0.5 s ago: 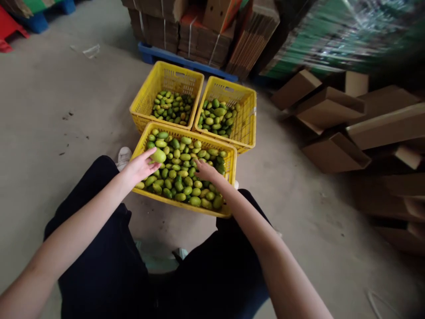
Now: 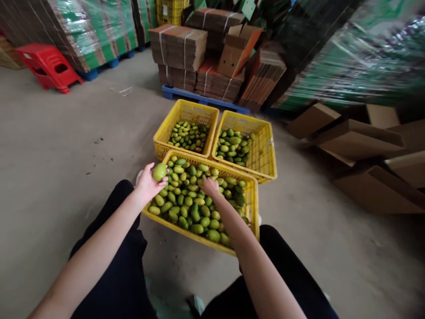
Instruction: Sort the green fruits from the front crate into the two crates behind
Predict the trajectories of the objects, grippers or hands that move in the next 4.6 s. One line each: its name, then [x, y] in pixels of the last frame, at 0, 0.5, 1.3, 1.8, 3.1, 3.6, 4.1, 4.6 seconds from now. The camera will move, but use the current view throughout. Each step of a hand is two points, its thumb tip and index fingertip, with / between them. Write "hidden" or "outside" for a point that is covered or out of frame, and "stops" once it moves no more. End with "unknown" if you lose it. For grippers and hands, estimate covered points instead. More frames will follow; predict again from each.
green mango: [159, 172] [217, 189] [211, 187] [213, 184] [199, 182] [196, 184] [195, 187] [199, 193]
green mango: hidden [241, 195] [229, 199] [229, 192] [240, 208] [230, 208] [237, 206] [224, 202]
left hand: [157, 164]/[165, 165] [219, 196]/[217, 177] [216, 184]/[212, 184] [219, 193]/[211, 178] [202, 174]/[204, 172] [193, 172]/[201, 177] [198, 177]/[204, 175] [197, 181]/[204, 173]
right hand: [199, 185]/[203, 182] [231, 200]/[238, 186] [228, 197]/[226, 189] [223, 196]/[231, 190] [245, 196]/[238, 196] [234, 188]/[229, 198] [240, 195]/[233, 187] [234, 194]/[231, 190]

